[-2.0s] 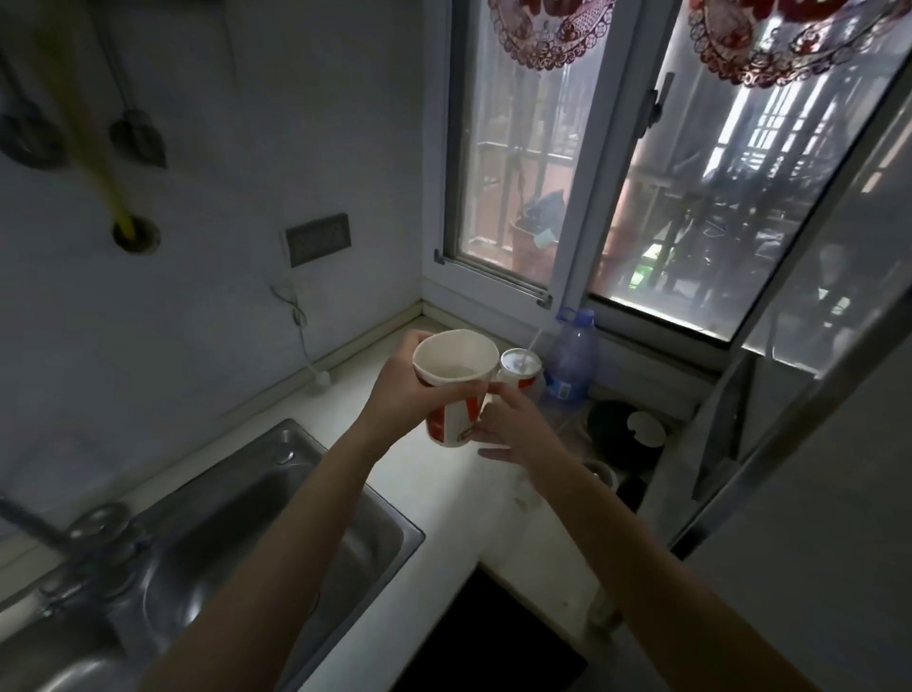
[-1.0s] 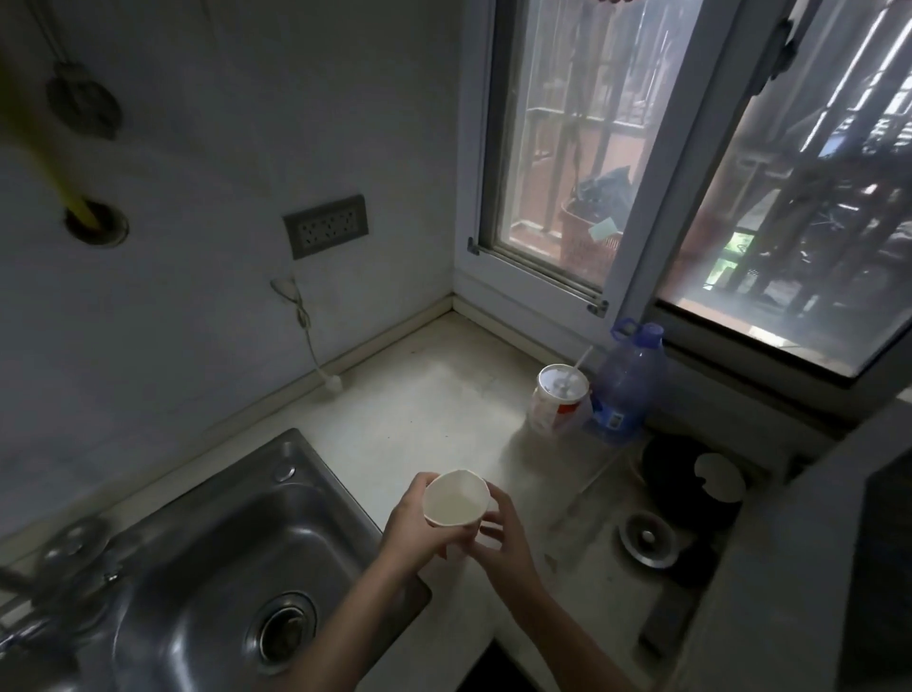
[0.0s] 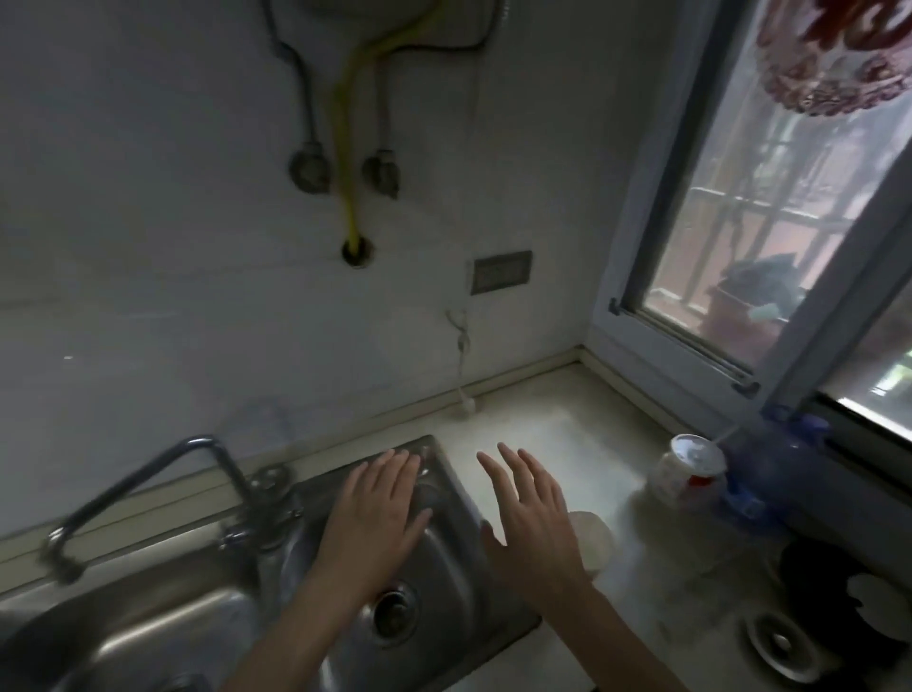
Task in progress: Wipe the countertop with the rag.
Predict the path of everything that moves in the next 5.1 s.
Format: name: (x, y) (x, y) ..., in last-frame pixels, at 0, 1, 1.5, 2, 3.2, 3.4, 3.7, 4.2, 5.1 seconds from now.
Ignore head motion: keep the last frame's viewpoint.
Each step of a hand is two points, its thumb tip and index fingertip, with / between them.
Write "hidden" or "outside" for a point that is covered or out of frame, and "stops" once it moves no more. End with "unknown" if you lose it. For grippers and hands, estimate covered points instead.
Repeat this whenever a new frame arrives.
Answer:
left hand: (426, 513)/(406, 477) outside outside unknown
right hand: (477, 520)/(487, 463) outside outside unknown

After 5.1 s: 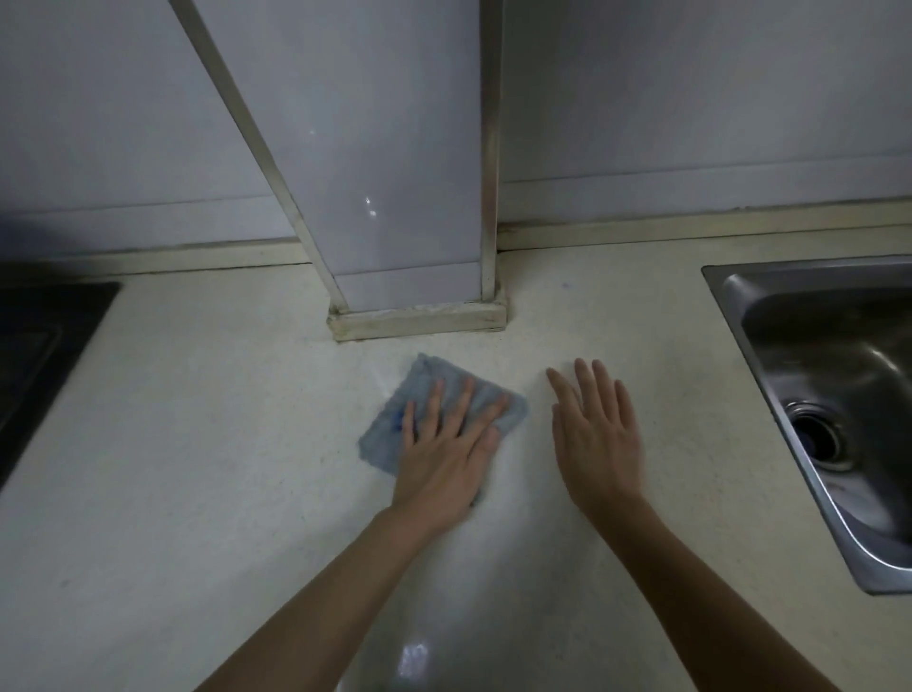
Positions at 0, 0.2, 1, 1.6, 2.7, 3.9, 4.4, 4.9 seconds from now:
blue-gray rag: (439, 422) (475, 462) (480, 486) (444, 437) (527, 525) (345, 518) (269, 571) (287, 518)
left hand: (491, 437)/(497, 390) (524, 505)/(540, 462) (509, 536)/(541, 495) (486, 443)/(487, 393) (591, 559)/(587, 499) (405, 517)/(376, 464) (317, 598)/(318, 534) (333, 541)/(336, 484)
right hand: (557, 411)/(563, 370) (558, 421)/(566, 372) (577, 418)/(591, 375) (612, 434)/(626, 394) (615, 479)/(610, 434) (494, 513)/(495, 458) (411, 493)/(415, 443) (383, 496)/(396, 452)

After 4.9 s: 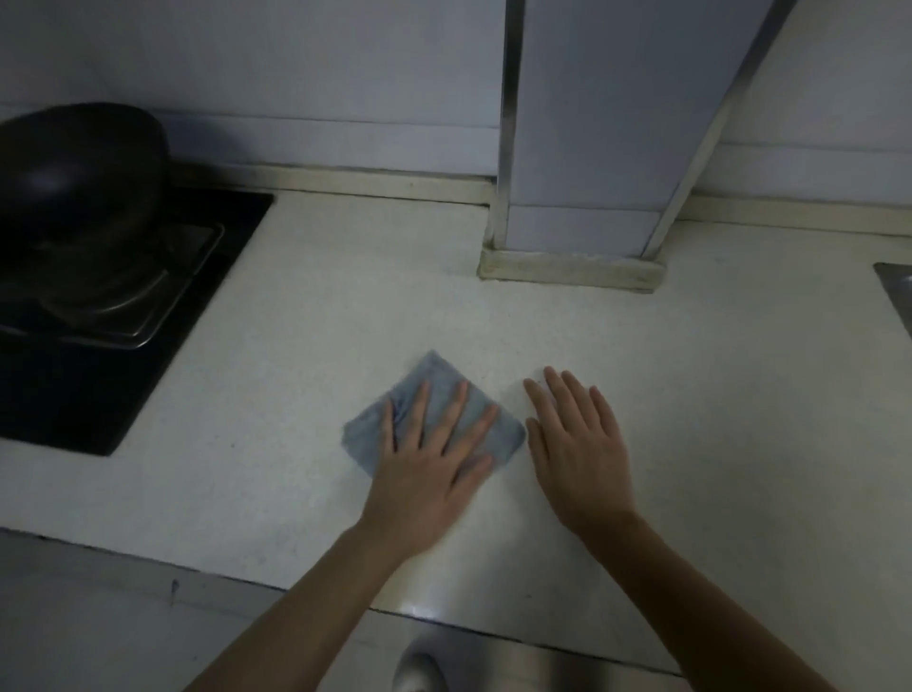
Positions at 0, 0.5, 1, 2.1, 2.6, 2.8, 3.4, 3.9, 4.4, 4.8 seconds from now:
blue-gray rag: (432, 428) (340, 396) (348, 359) (323, 275) (334, 266) (371, 248) (349, 227) (414, 228) (341, 228) (317, 228)
left hand: (482, 455)/(484, 405) (375, 421)/(380, 369) (396, 372)/(397, 328) (362, 283)/(359, 244) (353, 289)/(365, 252) (396, 259)/(401, 237) (368, 238)/(381, 211) (433, 242)/(451, 211) (353, 245)/(368, 216) (344, 247)/(350, 213)
right hand: (533, 423)/(540, 388) (447, 349)/(457, 318) (439, 351)/(450, 321) (411, 282)/(422, 251) (414, 281)/(430, 246) (415, 280)/(434, 248) stops

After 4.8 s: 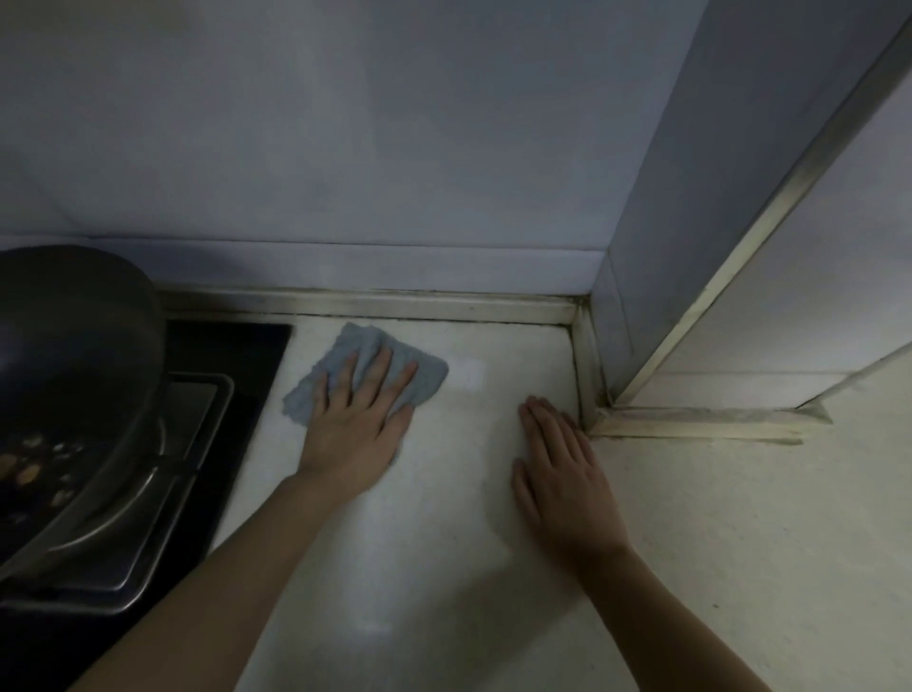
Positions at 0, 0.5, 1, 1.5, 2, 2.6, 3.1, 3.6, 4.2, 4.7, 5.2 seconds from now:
blue-gray rag: (365, 384) (380, 513) (472, 475) (393, 609) (393, 653) (314, 645) outside outside outside outside outside
left hand: (403, 406)/(403, 357) (393, 561)/(412, 505) (526, 488)/(507, 433) (433, 638)/(431, 564) (453, 667)/(440, 587) (375, 634)/(349, 564) outside/(428, 691) outside/(363, 649) outside outside outside
right hand: (517, 459)/(530, 407) (520, 452)/(527, 416) (567, 505)/(573, 454) (598, 611)/(615, 538) (580, 683)/(596, 595) (584, 677)/(595, 593) (587, 681)/(595, 594) stops

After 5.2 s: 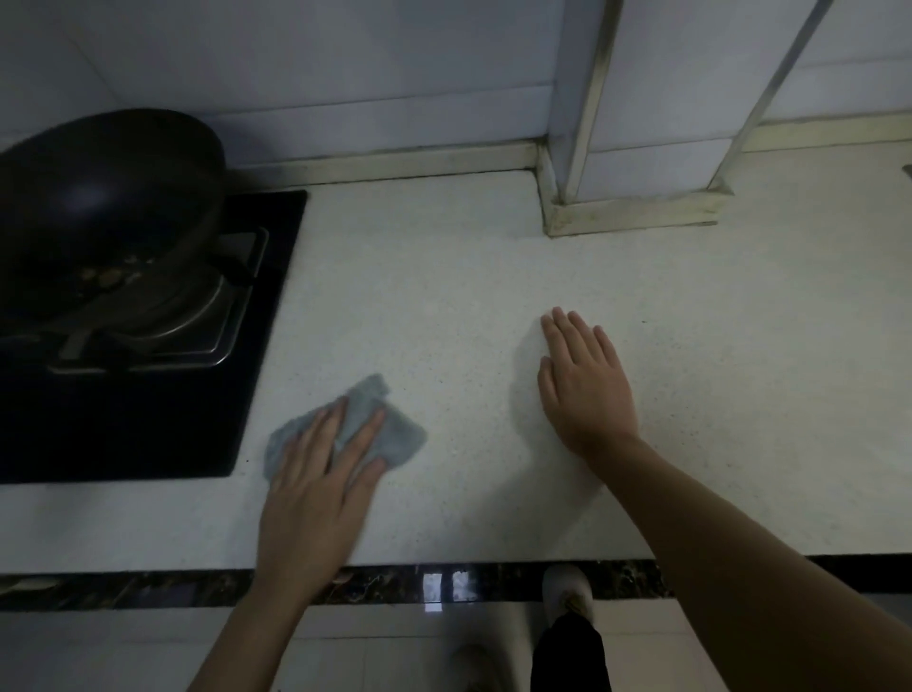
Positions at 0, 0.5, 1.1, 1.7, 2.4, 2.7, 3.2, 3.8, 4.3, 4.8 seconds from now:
blue-gray rag: (345, 441) (415, 470) (491, 368) (595, 330) (633, 315) (672, 270) (647, 257) (691, 331) (655, 405) (631, 458)
left hand: (375, 458)/(376, 410) (441, 510)/(445, 451) (532, 389)/(523, 342) (641, 344)/(616, 303) (668, 331)/(645, 302) (715, 282)/(686, 253) (689, 265)/(659, 240) (729, 351)/(705, 315) (711, 411)/(668, 368) (673, 478)/(646, 423)
right hand: (546, 358)/(553, 316) (544, 359)/(552, 318) (562, 343)/(562, 303) (767, 300)/(760, 268) (773, 300)/(766, 269) (767, 302)/(762, 270) (769, 303)/(765, 269) (783, 299)/(763, 275) (807, 371)/(780, 330) (858, 430)/(831, 385)

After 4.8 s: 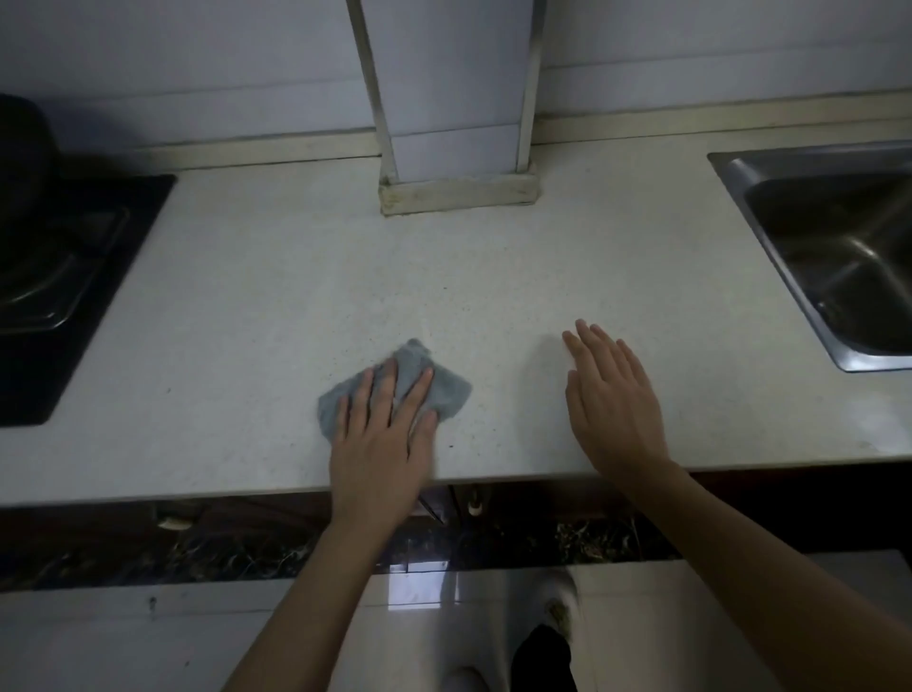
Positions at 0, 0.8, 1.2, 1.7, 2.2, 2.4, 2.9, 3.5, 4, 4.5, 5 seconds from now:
blue-gray rag: (393, 399) (529, 360) (631, 342) (681, 270) (662, 247) (659, 245) (646, 206) (643, 193) (599, 199) (654, 206) (689, 277)
left hand: (424, 415)/(416, 371) (562, 386)/(560, 345) (665, 365)/(663, 329) (712, 287)/(707, 255) (692, 263)/(680, 239) (689, 259)/(675, 236) (674, 219)/(662, 195) (669, 204)/(660, 181) (617, 217)/(613, 192) (684, 222)/(672, 195) (734, 294)/(709, 263)
right hand: (577, 371)/(575, 336) (640, 362)/(632, 312) (763, 323)/(766, 283) (758, 257)/(756, 228) (738, 223)/(727, 205) (733, 223)/(723, 207) (726, 226)/(720, 204) (729, 223)/(722, 203) (732, 227)/(723, 202) (732, 226)/(721, 205) (757, 260)/(753, 227)

